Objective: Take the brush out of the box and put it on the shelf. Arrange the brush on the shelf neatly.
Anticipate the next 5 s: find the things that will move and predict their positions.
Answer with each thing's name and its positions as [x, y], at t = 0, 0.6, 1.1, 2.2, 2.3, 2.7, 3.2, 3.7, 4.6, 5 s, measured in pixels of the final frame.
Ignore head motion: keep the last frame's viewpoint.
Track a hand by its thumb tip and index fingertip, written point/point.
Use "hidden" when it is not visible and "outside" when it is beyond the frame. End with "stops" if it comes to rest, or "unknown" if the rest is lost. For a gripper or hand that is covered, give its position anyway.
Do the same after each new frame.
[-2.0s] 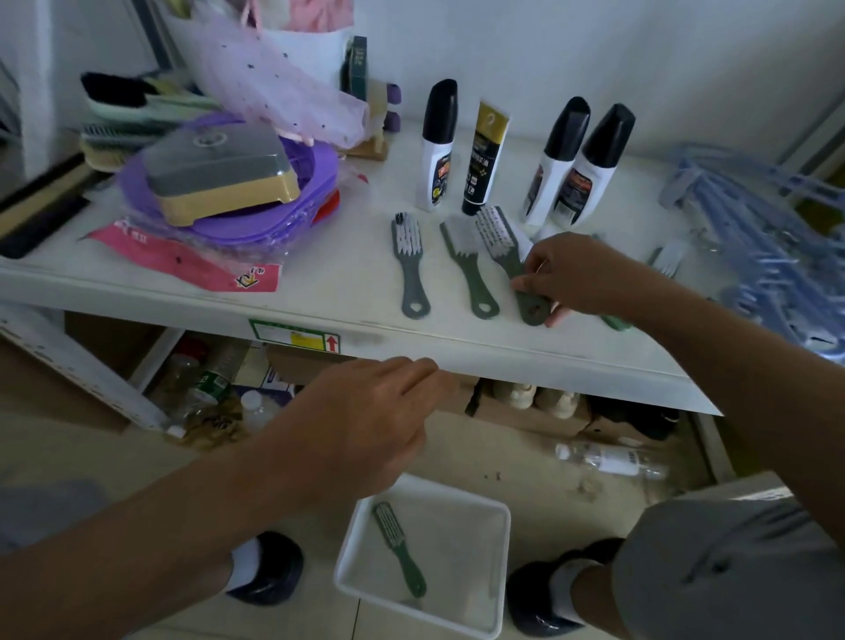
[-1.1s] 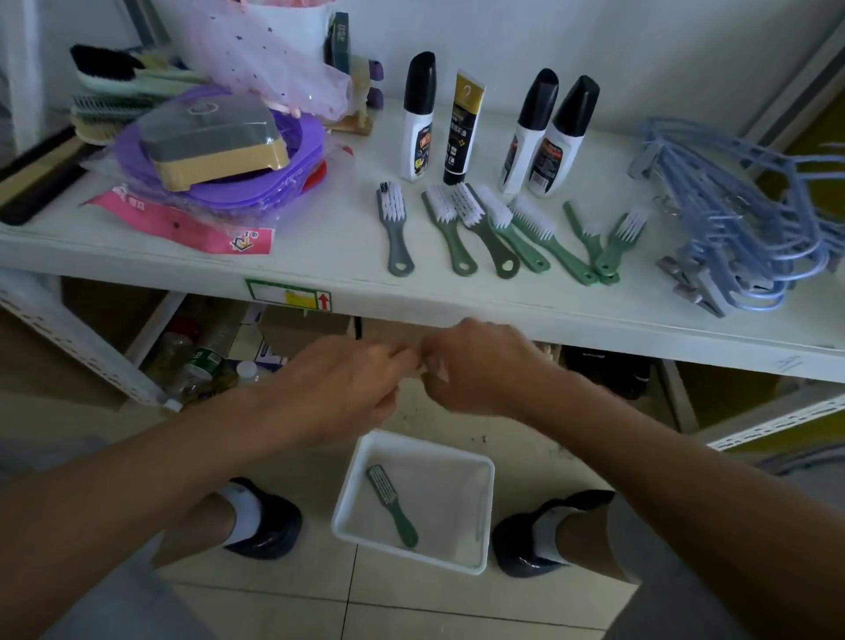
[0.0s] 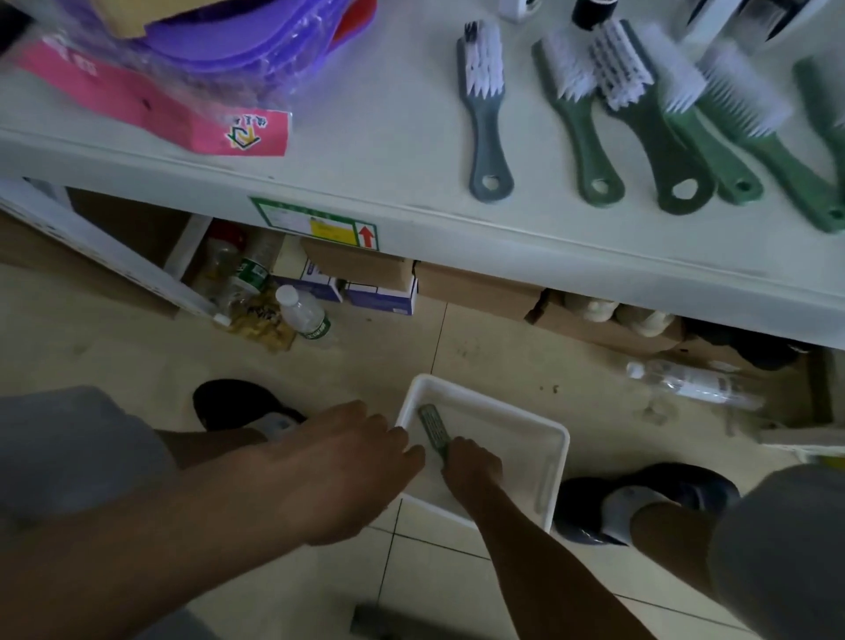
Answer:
green shoe brush: [441, 441] [438, 438] [431, 476] [469, 200] [473, 168] [612, 142] [817, 207] [822, 207] [830, 205] [701, 167]
gray-blue shoe brush: [485, 112] [485, 112] [485, 112] [485, 112] [500, 138] [590, 75] [785, 45] [840, 38] [775, 78] [828, 54]
olive green shoe brush: [578, 119] [578, 119] [578, 119] [578, 119] [578, 119] [628, 133] [809, 149] hidden hidden hidden
dark green shoe brush: [650, 119] [650, 119] [650, 119] [641, 82] [660, 116] [696, 129] outside hidden hidden hidden
green shoe brush: [700, 121] [700, 121] [700, 121] [688, 85] [687, 82] hidden hidden hidden hidden hidden
left hand: [358, 518]/[386, 474] [384, 472]/[399, 447] [439, 369]/[449, 343] [518, 108]/outside [560, 68]/outside [673, 54]/[627, 29] outside outside [840, 218]/[748, 210] [820, 144]/[748, 175]
right hand: [448, 459]/[453, 459] [449, 457]/[455, 445] [424, 447]/[442, 423] [629, 80]/[633, 23] [659, 68]/outside [706, 105]/[711, 20] [830, 172]/[842, 88] outside [794, 113]/[837, 73] [843, 97]/outside

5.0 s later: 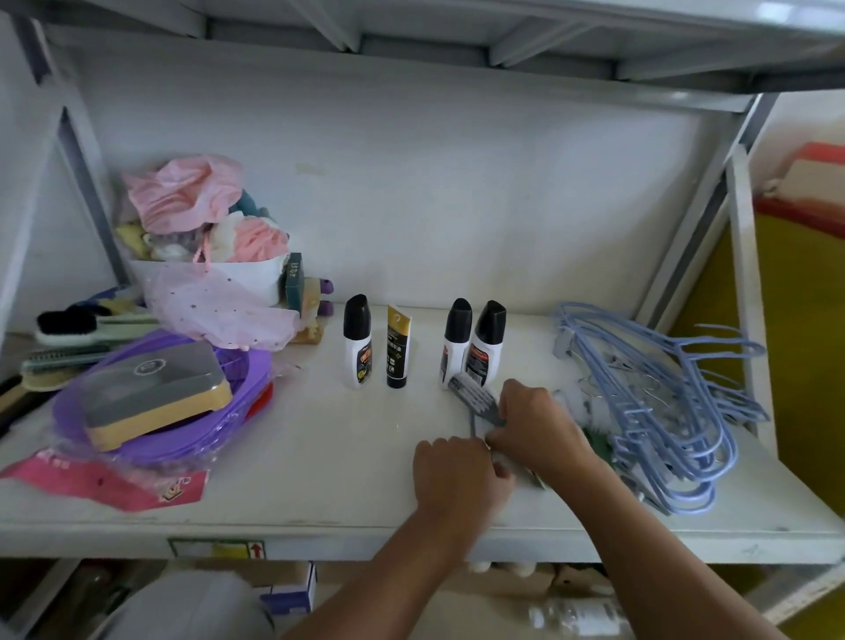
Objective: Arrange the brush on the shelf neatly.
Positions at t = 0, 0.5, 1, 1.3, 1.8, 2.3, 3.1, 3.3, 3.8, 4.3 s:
green shoe brush: [441, 476] [375, 461] [326, 476] [327, 468] [324, 458] [321, 448] stops
gray-blue shoe brush: [486, 409] [455, 447] [407, 460] [405, 460] [355, 458] [352, 450] stops
olive green shoe brush: hidden hidden [483, 421] [483, 421] [483, 421] [483, 421] [483, 421] [483, 421] [493, 443] [454, 449]
left hand: [496, 450]/[477, 466] [387, 460]/[361, 461] [344, 463]/[316, 417] [344, 454]/[337, 396] [343, 446]/[338, 393] [338, 434]/[331, 380] [343, 430]/[337, 374] [344, 433]/[334, 370] stops
right hand: [498, 427]/[507, 413] [454, 445]/[463, 442] [393, 446]/[411, 395] [388, 444]/[388, 393] [348, 436]/[350, 387] [338, 431]/[346, 381] [342, 429]/[349, 382] [343, 430]/[352, 378] [480, 405]/[478, 386] [448, 414]/[449, 391]

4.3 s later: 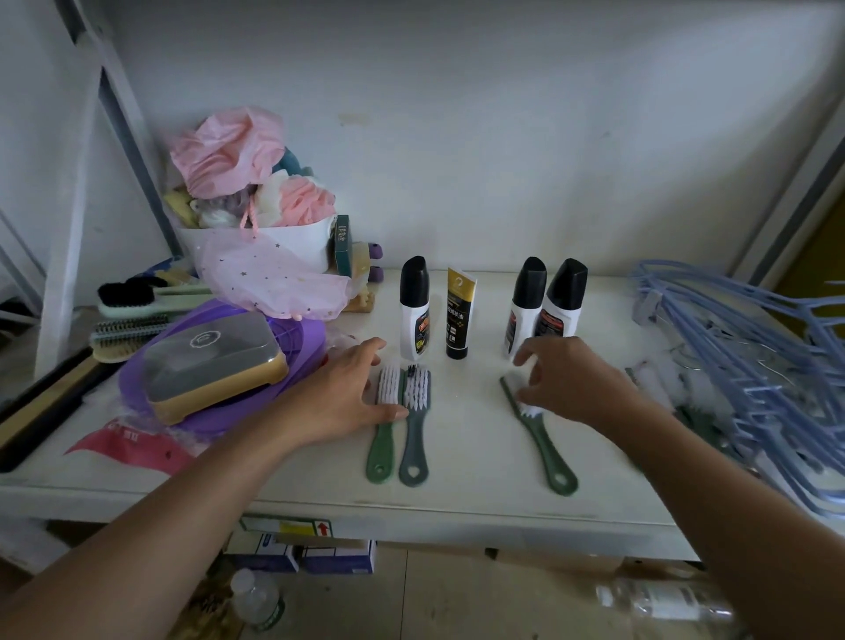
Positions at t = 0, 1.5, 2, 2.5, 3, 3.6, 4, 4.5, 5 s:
olive green shoe brush: [537, 431] [446, 425] stops
dark green shoe brush: [591, 410] [591, 410] [591, 410] [606, 421] [567, 429] [524, 425] [497, 423] [478, 424] [475, 427]
left hand: [410, 410]/[387, 338] [406, 414]/[388, 340] [407, 413]/[389, 339] [396, 371]/[376, 345] [389, 366]/[377, 349] stops
right hand: [520, 389]/[520, 363] [434, 408]/[442, 363] [432, 409]/[443, 359] [571, 375]/[573, 356] [539, 402]/[534, 365] [502, 412]/[489, 352] [482, 399]/[466, 351] [468, 402]/[463, 355] [464, 403]/[459, 354]

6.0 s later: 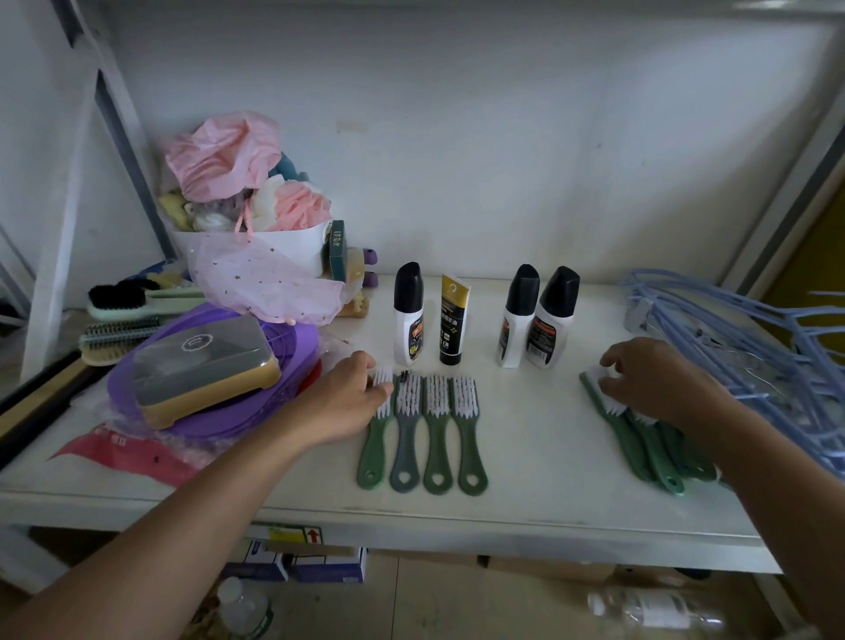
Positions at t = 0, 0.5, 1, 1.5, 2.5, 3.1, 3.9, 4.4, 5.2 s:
green shoe brush: [618, 422] [604, 426] [554, 434] [515, 434] [499, 435] stops
green shoe brush: [654, 446] [654, 446] [654, 446] [654, 446] [654, 446] [654, 446] [617, 439] [582, 441] [535, 436]
right hand: [603, 379]/[602, 362] [586, 407]/[562, 363] [537, 409]/[527, 360] [502, 410]/[496, 360] [487, 410]/[483, 361] [486, 412]/[483, 363] [593, 405]/[578, 381] [560, 444]/[540, 360] [517, 418]/[515, 357]

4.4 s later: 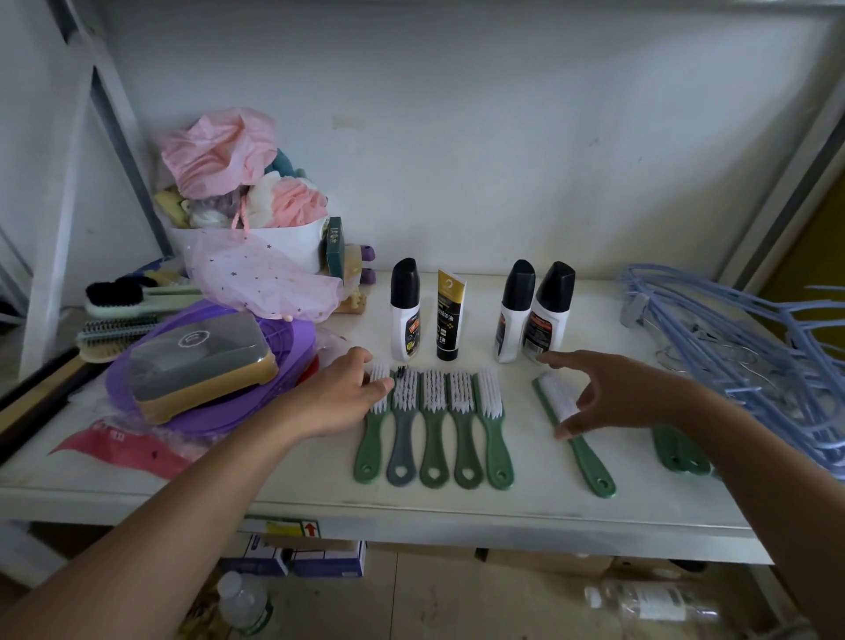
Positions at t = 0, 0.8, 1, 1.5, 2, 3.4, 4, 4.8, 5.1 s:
green shoe brush: [574, 433] [529, 430] stops
green shoe brush: [667, 446] [667, 446] [667, 446] [667, 446] [667, 446] [590, 426] [558, 430] stops
right hand: [555, 438]/[536, 355] [513, 412]/[511, 352] [511, 412]/[509, 352] [507, 415]/[508, 354] [523, 388]/[539, 347] [564, 420]/[555, 346] [544, 419]/[535, 351] stops

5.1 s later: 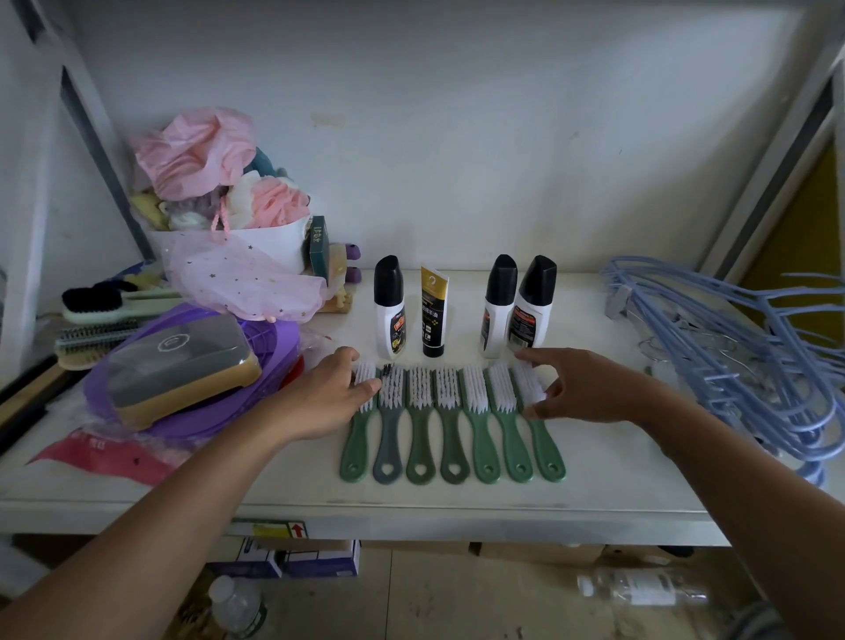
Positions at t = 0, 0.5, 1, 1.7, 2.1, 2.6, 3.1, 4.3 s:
green shoe brush: [671, 431] [671, 431] [646, 422] [588, 410] [585, 412] [578, 419] stops
right hand: [527, 414]/[513, 347] [564, 372]/[576, 350] [570, 373]/[581, 351] [573, 371]/[575, 350] [577, 381]/[578, 346] [559, 392]/[550, 351] [552, 385]/[549, 346] [550, 387]/[552, 349]

